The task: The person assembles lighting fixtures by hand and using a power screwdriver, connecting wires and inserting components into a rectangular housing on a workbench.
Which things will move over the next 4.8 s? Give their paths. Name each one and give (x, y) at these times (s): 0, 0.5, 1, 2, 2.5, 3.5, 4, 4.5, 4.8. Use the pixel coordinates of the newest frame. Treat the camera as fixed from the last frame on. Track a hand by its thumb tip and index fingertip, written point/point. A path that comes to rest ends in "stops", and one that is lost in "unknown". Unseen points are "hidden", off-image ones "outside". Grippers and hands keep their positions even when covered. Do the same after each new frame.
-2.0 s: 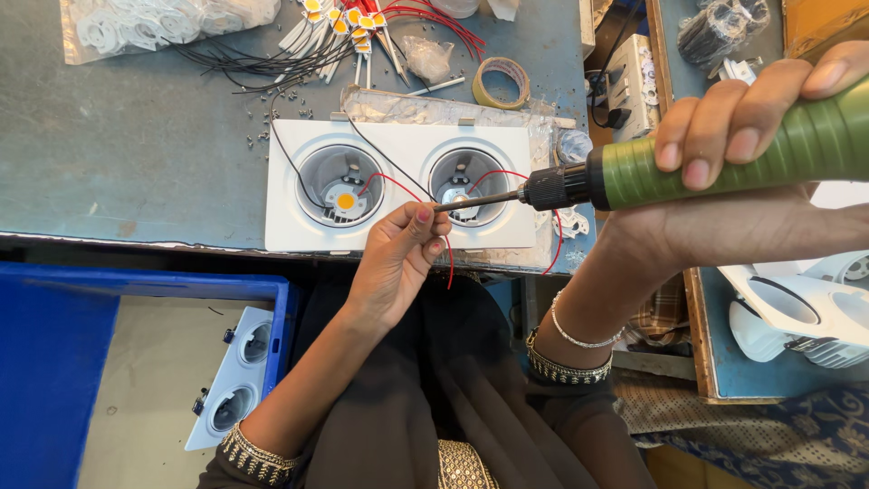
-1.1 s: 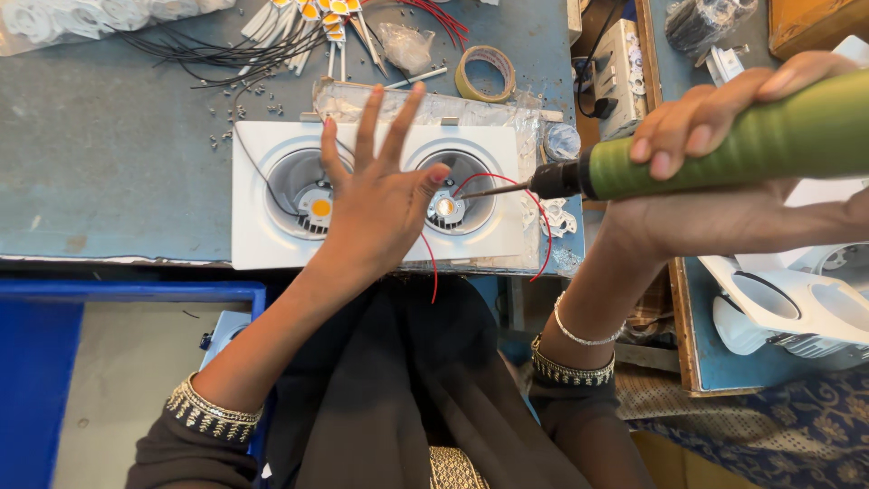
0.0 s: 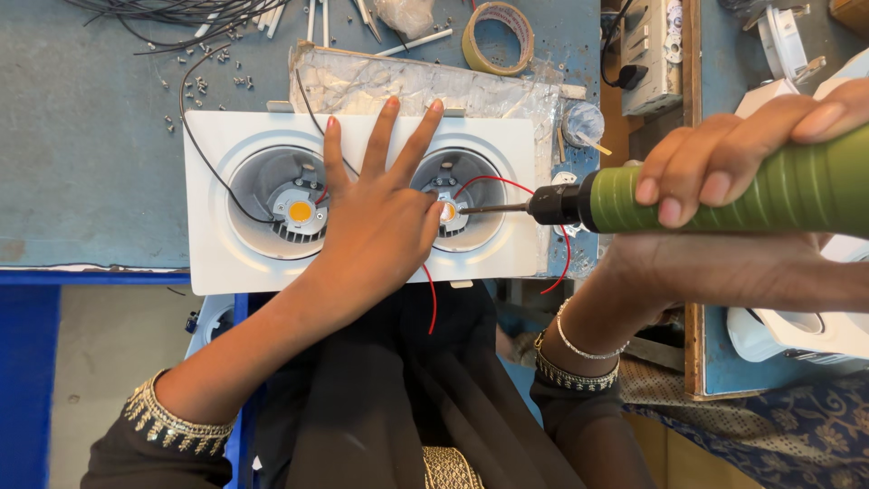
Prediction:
green electric screwdriver: (706, 190) (719, 185) (743, 159) (684, 137) (653, 132) (638, 133) (697, 132) (734, 119) (670, 131)
left hand: (443, 210)/(424, 219) (410, 199)/(411, 205) (416, 192)/(420, 193) (425, 189)/(422, 185) (428, 185)/(443, 174) (422, 157)/(407, 128) stops
right hand: outside/(801, 138) outside/(799, 115) outside/(715, 126) (804, 187)/(615, 110) (765, 164)/(577, 100) (773, 156)/(553, 111) (868, 181)/(657, 95) (852, 214)/(596, 116) (807, 200)/(575, 99)

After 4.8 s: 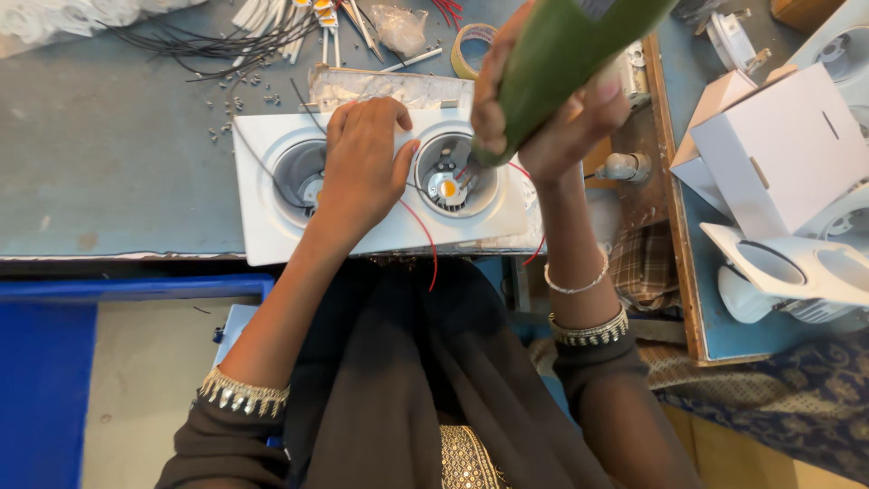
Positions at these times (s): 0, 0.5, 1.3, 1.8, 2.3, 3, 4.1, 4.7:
green electric screwdriver: (557, 65) (609, 155) (563, 131) (545, 95) (534, 103) (526, 105) (526, 83) outside
white twin-lamp fixture housing: (377, 181) (381, 181) (378, 180) (379, 182) (378, 185) (376, 182) (380, 170) (381, 163)
left hand: (415, 145)/(404, 122) (419, 161)/(440, 161) (425, 162)/(432, 165) (426, 165)/(436, 163) (416, 161)/(432, 135) (418, 164)/(430, 142) (425, 156)/(433, 153) (429, 143)/(433, 139)
right hand: (624, 80)/(506, 64) (740, 58)/(611, 35) (675, 36)/(570, 34) outside/(555, 3) outside/(543, 3) outside/(535, 1) outside (812, 139)/(790, 120)

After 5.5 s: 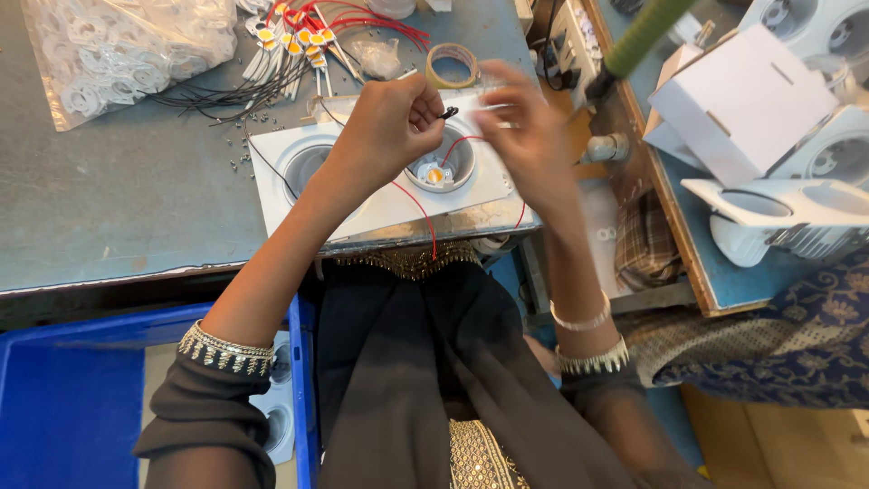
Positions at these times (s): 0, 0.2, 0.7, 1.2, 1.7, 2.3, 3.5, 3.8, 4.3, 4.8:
small black clip with screws: (449, 113) (429, 115) (397, 123) (245, 107) (188, 175) (196, 171) stops
red LED lead wire: (478, 137) (478, 137) (478, 137) (478, 137) (478, 137) (513, 127) (459, 159) (448, 165) (459, 169) (470, 174)
left hand: (443, 122)/(433, 113) (434, 124)/(419, 115) (385, 125)/(392, 114) (230, 107)/(237, 102) (178, 183)/(167, 172) (359, 63)/(353, 55) (434, 128)/(434, 108) (432, 126)/(434, 113) stops
right hand: (479, 123)/(489, 78) (435, 113)/(431, 101) (415, 120)/(415, 115) (286, 110)/(282, 97) (523, 214)/(491, 202) (564, 170)/(541, 163) (447, 149)/(462, 136) (451, 148)/(464, 146) (444, 149)/(457, 152) (454, 128)/(468, 137)

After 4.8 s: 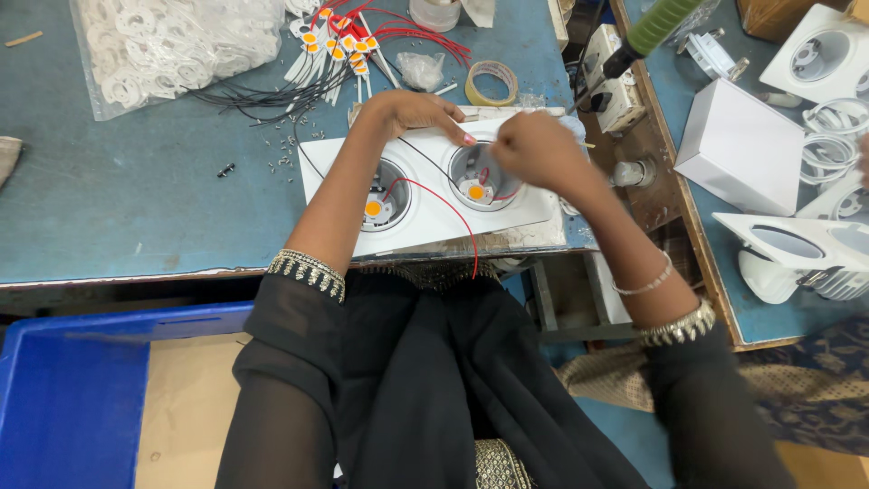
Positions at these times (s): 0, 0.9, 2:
red LED lead wire: (508, 196) (506, 168) (526, 167)
right hand: (493, 148)/(506, 158) (490, 125)/(496, 125) (550, 112)/(547, 107)

